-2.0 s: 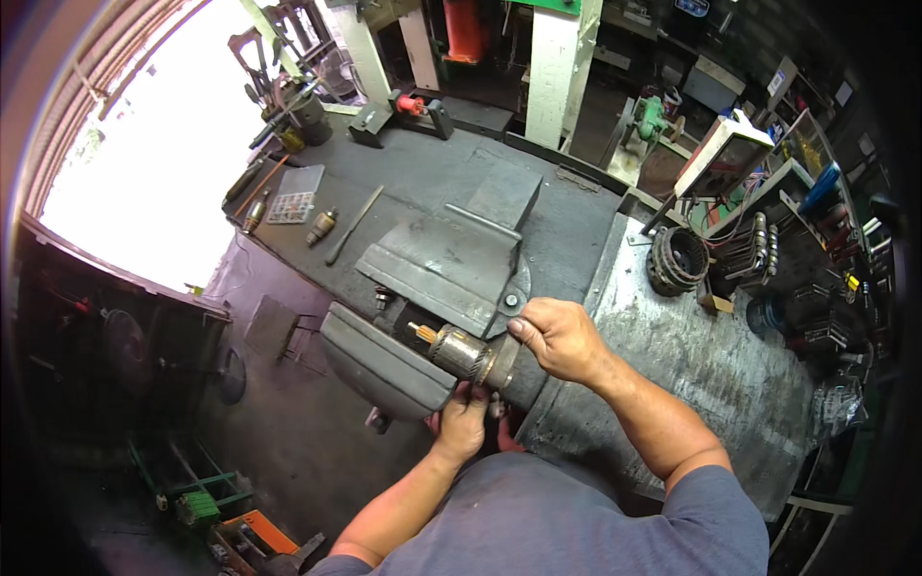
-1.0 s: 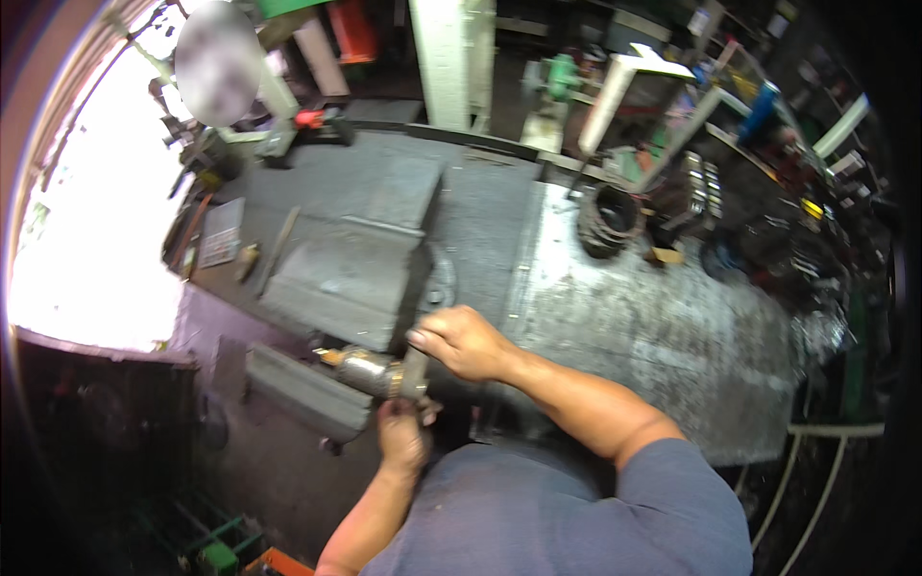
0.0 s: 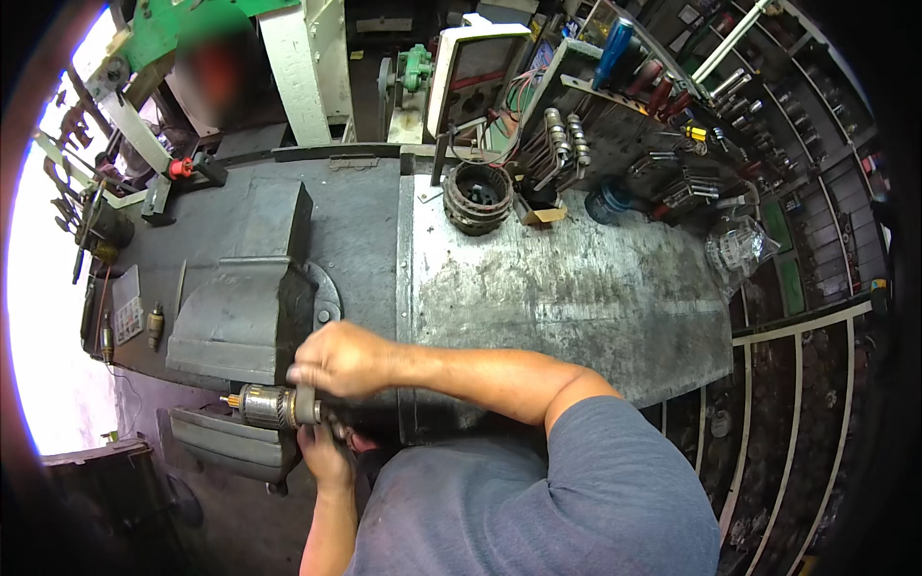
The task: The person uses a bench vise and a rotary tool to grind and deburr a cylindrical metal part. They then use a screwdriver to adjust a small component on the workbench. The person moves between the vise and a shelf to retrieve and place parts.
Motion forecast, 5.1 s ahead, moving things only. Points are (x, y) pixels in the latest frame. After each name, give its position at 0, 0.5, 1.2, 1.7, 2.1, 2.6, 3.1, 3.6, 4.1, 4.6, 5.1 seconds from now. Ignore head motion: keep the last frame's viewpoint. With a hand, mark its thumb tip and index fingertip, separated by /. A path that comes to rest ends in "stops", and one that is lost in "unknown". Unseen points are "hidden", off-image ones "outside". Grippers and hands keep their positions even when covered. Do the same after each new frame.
strip of emery cloth: (305, 403) (326, 396) (346, 390) (354, 371) (351, 366) (350, 371) (340, 400) stops
left hand: (315, 419)/(328, 419) (321, 418)/(336, 414) (336, 413)/(348, 409) (346, 385)/(351, 380) (347, 391)/(361, 385) (351, 396)/(367, 400) (330, 426)/(352, 430) (337, 431)/(357, 433) (331, 433)/(350, 438) (336, 437)/(356, 441) (333, 428)/(354, 438)
right hand: (293, 375)/(313, 369) (300, 381)/(326, 372) (319, 380)/(342, 368) (335, 356)/(359, 346) (333, 340)/(356, 333) (318, 345)/(348, 342) (311, 373)/(339, 370) (309, 360)/(340, 361) (314, 376)/(342, 371) (309, 363)/(338, 363) (314, 380)/(341, 374)

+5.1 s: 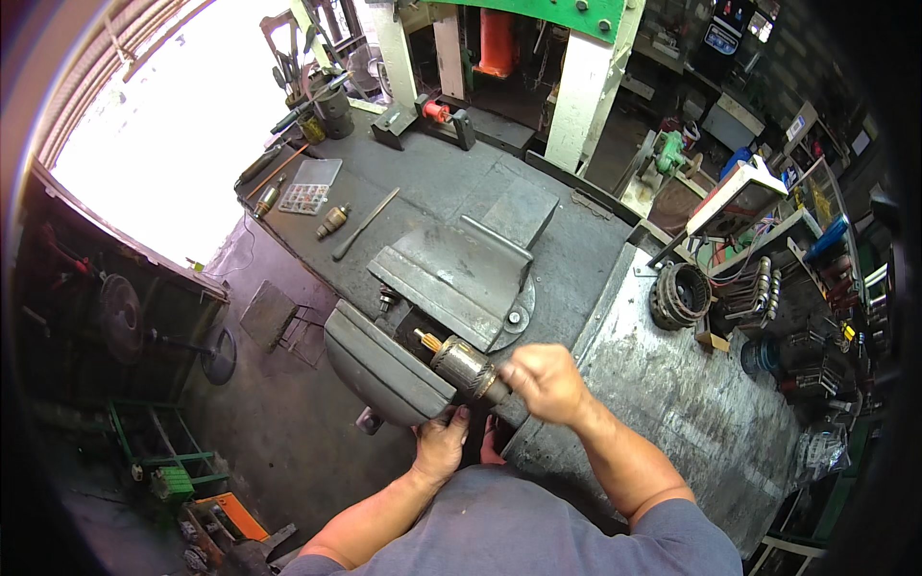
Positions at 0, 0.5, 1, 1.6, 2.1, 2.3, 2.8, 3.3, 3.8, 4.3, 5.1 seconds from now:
strip of emery cloth: (496, 390) (496, 391) (508, 382) (520, 374) (503, 386) (504, 380) (488, 385) (493, 388) (503, 385) (519, 377) (521, 377)
left hand: (466, 410)/(471, 428) (466, 412)/(474, 431) (479, 394)/(486, 405) (488, 391)/(495, 396) (480, 391)/(483, 397) (475, 401)/(483, 411) (454, 406)/(463, 419) (463, 416)/(473, 422) (473, 400)/(480, 407) (487, 395)/(494, 394) (492, 386)/(503, 381)
right hand: (499, 365)/(518, 374) (505, 351)/(526, 364) (506, 364)/(529, 365) (520, 341)/(547, 347) (509, 369)/(536, 369) (513, 343)/(532, 352) (499, 358)/(515, 368) (507, 348)/(523, 362) (506, 363)/(526, 370) (522, 354)/(543, 359) (522, 351)/(546, 356)

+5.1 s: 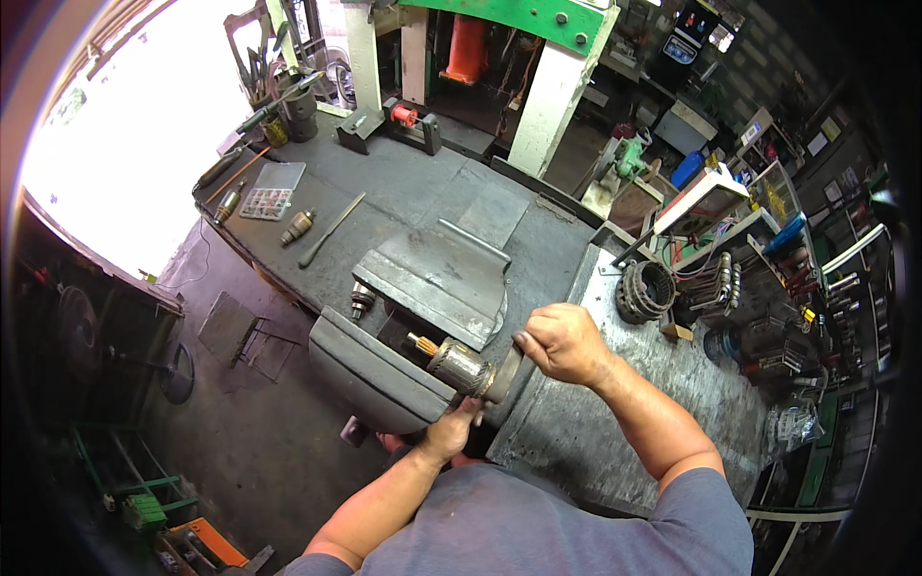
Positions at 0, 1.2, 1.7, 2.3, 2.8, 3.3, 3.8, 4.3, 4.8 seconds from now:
strip of emery cloth: (504, 376) (448, 383) (466, 372) (476, 393) (490, 382) (472, 387) (474, 386) (488, 392) (509, 386)
left hand: (472, 388)/(481, 382) (436, 388)/(449, 389) (446, 395)/(451, 408) (454, 402)/(460, 403) (457, 399)/(465, 399) (443, 414)/(454, 418) (445, 413)/(454, 418) (468, 399)/(473, 393) (472, 390)/(481, 391)
right hand: (510, 349)/(534, 352) (486, 377)/(503, 372) (486, 352)/(506, 355) (487, 359)/(506, 363) (493, 353)/(517, 356) (482, 357)/(495, 372) (485, 350)/(500, 364) (497, 381)/(523, 381) (509, 364)/(535, 363)

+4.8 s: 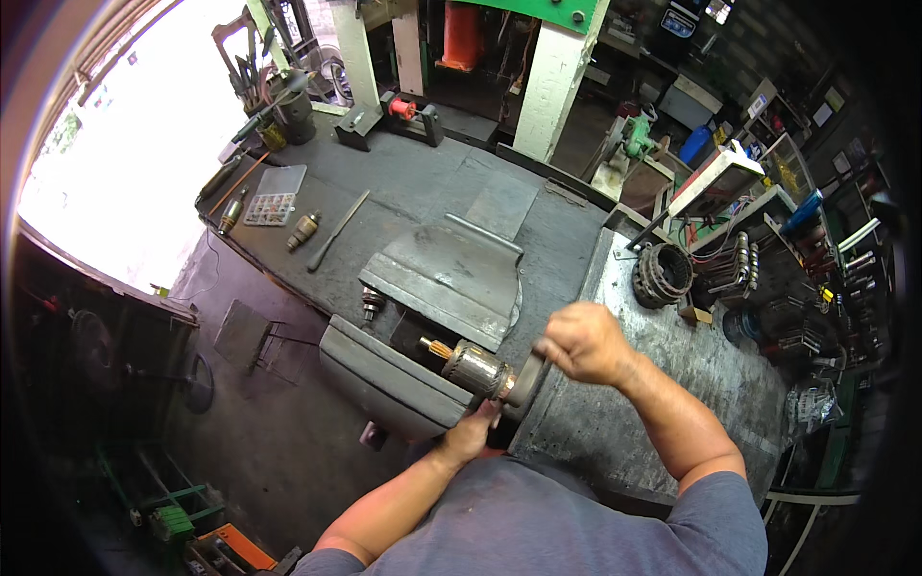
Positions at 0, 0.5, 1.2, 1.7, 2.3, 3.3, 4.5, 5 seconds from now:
strip of emery cloth: (527, 382) (516, 388) (512, 391) (521, 373) (511, 380) (597, 391) (613, 385) (613, 385)
steel vise handle: (375, 435) (375, 435) (375, 435) (375, 435) (375, 435) (365, 443) (453, 482) (372, 435)
left hand: (490, 386)/(499, 387) (490, 390)/(498, 382) (493, 386)/(500, 382) (486, 393)/(495, 388) (493, 395)/(499, 399) (398, 454)/(390, 448) (433, 447)/(454, 468) (289, 415)/(313, 414)
right hand: (526, 361)/(554, 359) (523, 373)/(551, 367) (520, 368)/(547, 361) (522, 352)/(545, 353) (520, 344)/(542, 347) (610, 379)/(628, 357) (484, 353)/(489, 374) (497, 334)/(490, 374)

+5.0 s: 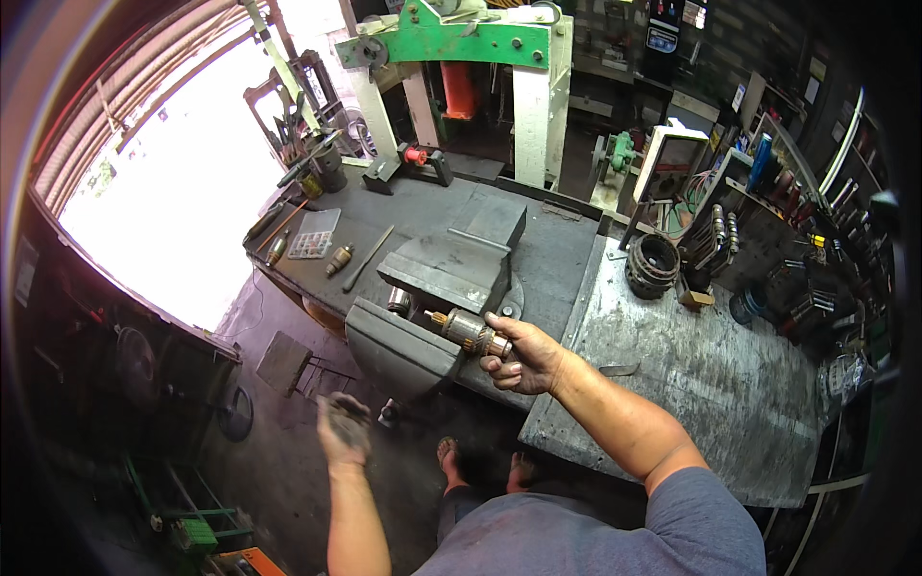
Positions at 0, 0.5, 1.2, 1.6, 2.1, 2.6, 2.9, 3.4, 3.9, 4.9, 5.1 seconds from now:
steel vise handle: (389, 413) (407, 427) (402, 416) (408, 416) (407, 417) (386, 385) (398, 369) hidden hidden hidden hidden
left hand: (318, 399)/(340, 399) (383, 408)/(414, 409) (453, 446)/(448, 434) (397, 409)/(410, 400) (390, 390)/(395, 393) (378, 381)/(380, 383) (401, 387)/(402, 389) (456, 465)/(453, 460) (574, 572)/(569, 564) outside outside
right hand: (488, 312)/(483, 343) (491, 310)/(490, 342) (492, 310)/(479, 342) (501, 308)/(476, 337) (506, 315)/(488, 345) (502, 365)/(500, 362) (524, 494)/(543, 498) outside outside outside outside

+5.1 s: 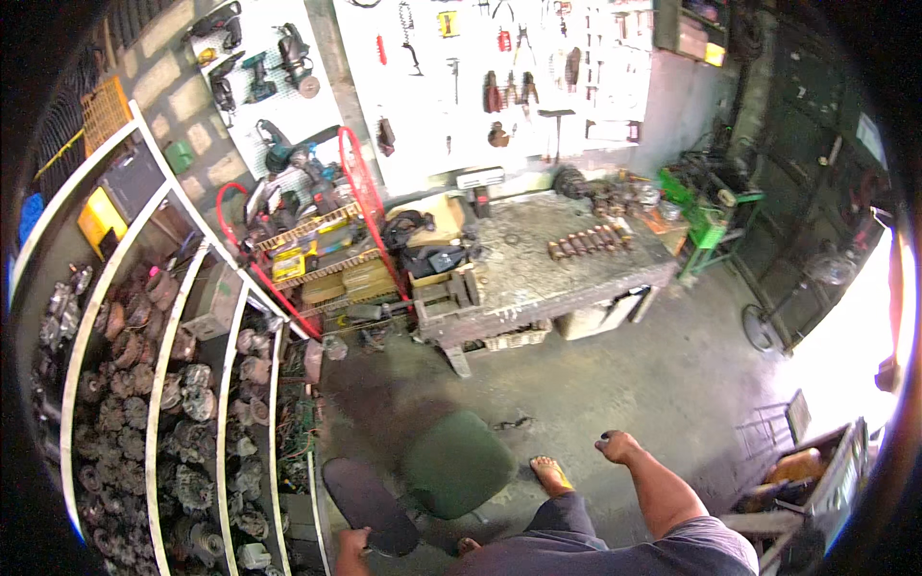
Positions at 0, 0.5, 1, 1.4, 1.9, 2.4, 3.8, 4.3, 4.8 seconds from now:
green swivel chair: (444, 471) (380, 516) (354, 542) (354, 518) (277, 502) stops
left hand: (369, 528)/(358, 531) (288, 543)/(273, 544) (321, 559)/(314, 555) (382, 510)/(375, 504) (354, 465)/(350, 463) (298, 481)/(297, 487) (266, 444)/(270, 451) (276, 446)/(280, 451) (294, 449)/(299, 454)
right hand: (592, 447)/(600, 439) (613, 535)/(625, 543) (539, 493)/(551, 486) (561, 478)/(577, 485) (467, 390)/(482, 392) (305, 334)/(314, 331) (194, 251)/(186, 245) (188, 288)/(193, 284) (203, 335)/(204, 334)

